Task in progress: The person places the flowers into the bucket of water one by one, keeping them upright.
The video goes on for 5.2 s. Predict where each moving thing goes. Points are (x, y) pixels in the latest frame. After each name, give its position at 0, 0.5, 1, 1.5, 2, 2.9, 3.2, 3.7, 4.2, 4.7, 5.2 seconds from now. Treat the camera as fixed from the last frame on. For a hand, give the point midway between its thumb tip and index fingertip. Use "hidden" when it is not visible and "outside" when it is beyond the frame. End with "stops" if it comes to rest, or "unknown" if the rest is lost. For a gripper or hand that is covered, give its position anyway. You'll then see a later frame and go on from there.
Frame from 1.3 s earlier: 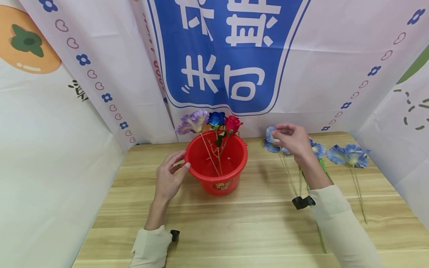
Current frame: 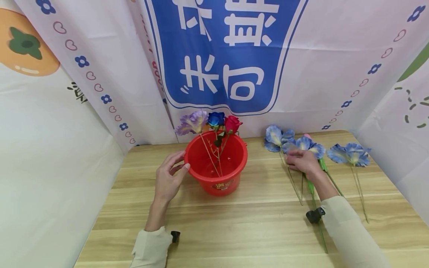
blue iris flower: (279, 143) (278, 144) (280, 128) (280, 114) (269, 104) (248, 86) (243, 81) (227, 84) (212, 96) (205, 107) (204, 110)
right hand: (281, 154) (278, 159) (279, 151) (275, 142) (264, 134) (239, 119) (232, 114) (217, 116) (209, 125) (205, 135) (209, 139)

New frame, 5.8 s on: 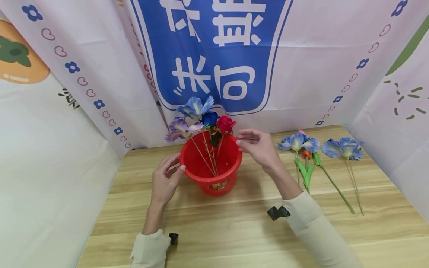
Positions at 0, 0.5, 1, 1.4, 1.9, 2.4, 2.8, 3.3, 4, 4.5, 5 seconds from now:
blue iris flower: (297, 144) (297, 144) (297, 144) (297, 144) (297, 144) (292, 143) (297, 142) (298, 133) (288, 123) (274, 108) (255, 96)
right hand: (232, 137) (266, 139) (286, 145) (290, 149) (292, 154) (290, 156) (291, 155) (290, 150) (280, 143) (263, 131) (244, 119)

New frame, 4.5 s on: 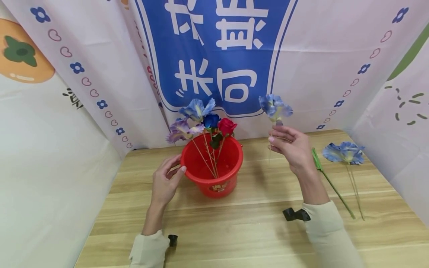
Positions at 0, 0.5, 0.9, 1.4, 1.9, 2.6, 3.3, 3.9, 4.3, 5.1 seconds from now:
blue iris flower: (276, 111) (257, 99) (248, 93) (227, 103) (216, 107) (211, 114) (212, 116) stops
right hand: (264, 133) (246, 121) (235, 117) (218, 124) (209, 127) (206, 134) (208, 136) (220, 137) (241, 138) (285, 149)

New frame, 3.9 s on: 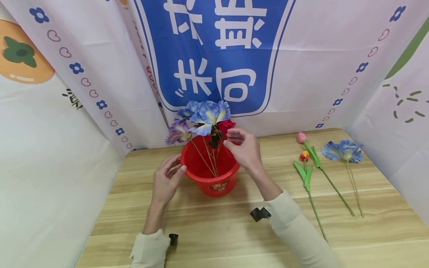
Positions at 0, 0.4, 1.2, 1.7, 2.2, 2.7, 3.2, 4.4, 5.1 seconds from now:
pink tulip: (321, 168) (321, 168) (321, 168) (321, 168) (321, 168) (321, 168) (320, 168) (317, 162) (300, 147)
right hand: (220, 137) (240, 137) (285, 148) (309, 154) (318, 164) (317, 170) (319, 173) (313, 168) (293, 156)

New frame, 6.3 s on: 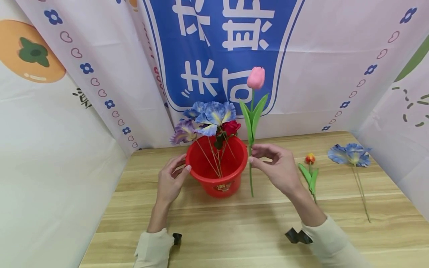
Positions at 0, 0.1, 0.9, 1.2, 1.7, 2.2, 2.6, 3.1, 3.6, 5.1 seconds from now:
pink tulip: (251, 142) (248, 142) (223, 119) (214, 121) (197, 136) (193, 144) (198, 154) stops
right hand: (244, 154) (241, 153) (216, 128) (207, 130) (192, 144) (189, 151) (194, 155) (202, 152) (225, 147) (300, 163)

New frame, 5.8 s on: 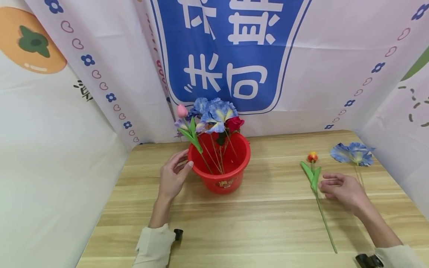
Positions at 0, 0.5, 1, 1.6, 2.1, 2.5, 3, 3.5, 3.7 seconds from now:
orange-yellow tulip: (315, 191) (315, 191) (315, 190) (311, 186) (303, 170) (289, 154) (274, 133) (261, 115) (259, 110)
right hand: (315, 180) (312, 185) (309, 189) (306, 186) (296, 168) (282, 153) (266, 134) (254, 117) (252, 111)

